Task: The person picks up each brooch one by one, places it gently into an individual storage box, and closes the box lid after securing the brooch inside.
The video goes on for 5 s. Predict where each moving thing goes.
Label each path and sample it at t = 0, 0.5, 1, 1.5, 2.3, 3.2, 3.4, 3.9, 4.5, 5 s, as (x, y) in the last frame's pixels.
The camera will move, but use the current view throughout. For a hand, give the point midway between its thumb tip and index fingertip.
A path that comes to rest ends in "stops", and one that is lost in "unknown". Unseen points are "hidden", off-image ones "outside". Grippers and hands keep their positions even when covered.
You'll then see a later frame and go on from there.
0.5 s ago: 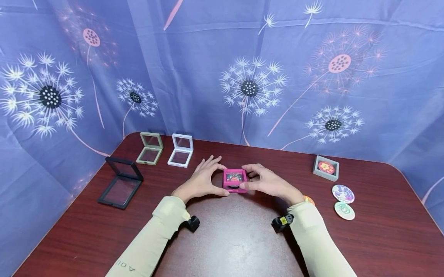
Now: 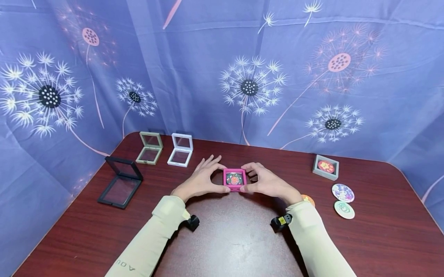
pink display box with floral brooch: (234, 180) (234, 180) (234, 180) (234, 180) (235, 180) (235, 179) (236, 178) (242, 175) (251, 171) (258, 169)
right hand: (243, 179) (244, 179) (243, 180) (243, 180) (240, 179) (241, 179) (242, 177) (248, 173) (257, 170) (263, 167)

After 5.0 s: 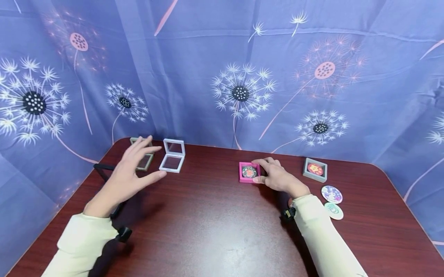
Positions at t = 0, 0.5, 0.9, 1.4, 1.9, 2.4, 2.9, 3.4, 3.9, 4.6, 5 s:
pink display box with floral brooch: (250, 172) (256, 169) (261, 167) (267, 165) (271, 163) stops
black display box: (108, 185) (108, 185) (108, 185) (108, 185) (110, 192) (110, 193) (109, 193) (110, 193) (113, 192) (144, 188) (159, 189)
left hand: (164, 161) (115, 147) (100, 156) (103, 171) (107, 175) (107, 179) (108, 176) (109, 176) (113, 176) (140, 173) (156, 174)
right hand: (255, 171) (262, 167) (266, 165) (273, 162) (277, 161) (278, 161) (278, 161) (279, 161) (287, 160) (309, 169) (324, 177)

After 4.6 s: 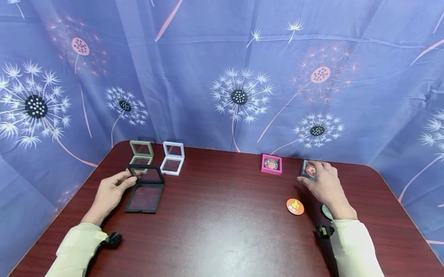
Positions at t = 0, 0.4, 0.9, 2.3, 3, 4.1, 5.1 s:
black display box: (146, 190) (160, 191) (181, 192) (225, 191) stops
purple round brooch: (330, 194) (330, 194) (330, 194) (327, 190) (309, 181) (246, 185) (228, 189)
left hand: (139, 176) (156, 176) (174, 178) (214, 180) (218, 197) stops
right hand: (306, 170) (321, 179) (330, 191) (331, 193) (311, 183) (248, 185) (231, 191)

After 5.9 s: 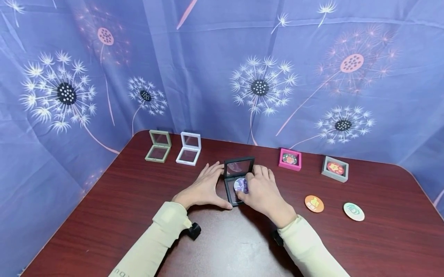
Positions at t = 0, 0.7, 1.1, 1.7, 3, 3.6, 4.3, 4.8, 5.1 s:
right hand: (246, 187) (247, 181) (256, 162) (254, 165) (255, 182) (253, 184) stops

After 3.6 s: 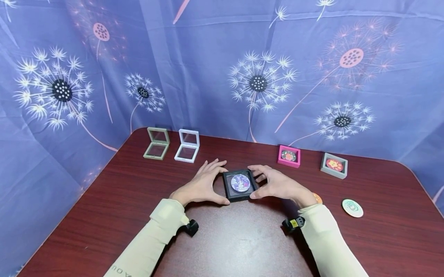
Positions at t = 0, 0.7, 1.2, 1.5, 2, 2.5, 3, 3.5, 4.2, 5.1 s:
black display box: (240, 185) (240, 185) (240, 185) (240, 185) (240, 185) (240, 185) (240, 178) (243, 170) (247, 159) (251, 153)
purple round brooch: (240, 183) (240, 183) (240, 183) (240, 183) (240, 183) (240, 183) (241, 177) (244, 167) (247, 158) (252, 153)
left hand: (231, 187) (232, 187) (231, 187) (231, 187) (232, 187) (231, 187) (227, 170) (190, 143) (182, 136) (185, 135)
right hand: (252, 181) (251, 183) (251, 183) (251, 183) (251, 183) (247, 183) (248, 177) (251, 169) (254, 160) (258, 154)

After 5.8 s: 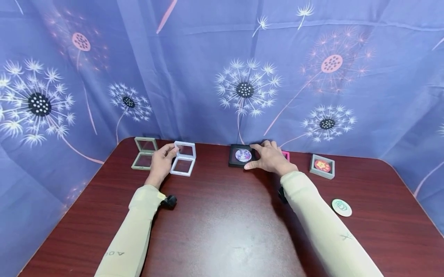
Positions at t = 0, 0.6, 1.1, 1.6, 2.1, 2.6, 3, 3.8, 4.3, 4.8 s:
white display box: (184, 158) (190, 162) (195, 165) (202, 167) (209, 171) (216, 175) (222, 178) (226, 181) stops
mint green round brooch: (341, 208) (341, 208) (341, 208) (341, 208) (341, 208) (341, 208) (342, 206) (341, 206) (335, 198) (295, 190)
left hand: (180, 147) (186, 151) (190, 154) (195, 157) (202, 160) (209, 164) (214, 168) (219, 168) (222, 187) (221, 190)
right hand: (250, 156) (263, 164) (290, 175) (318, 185) (333, 198) (341, 206) (346, 208) (347, 208) (339, 200) (299, 193)

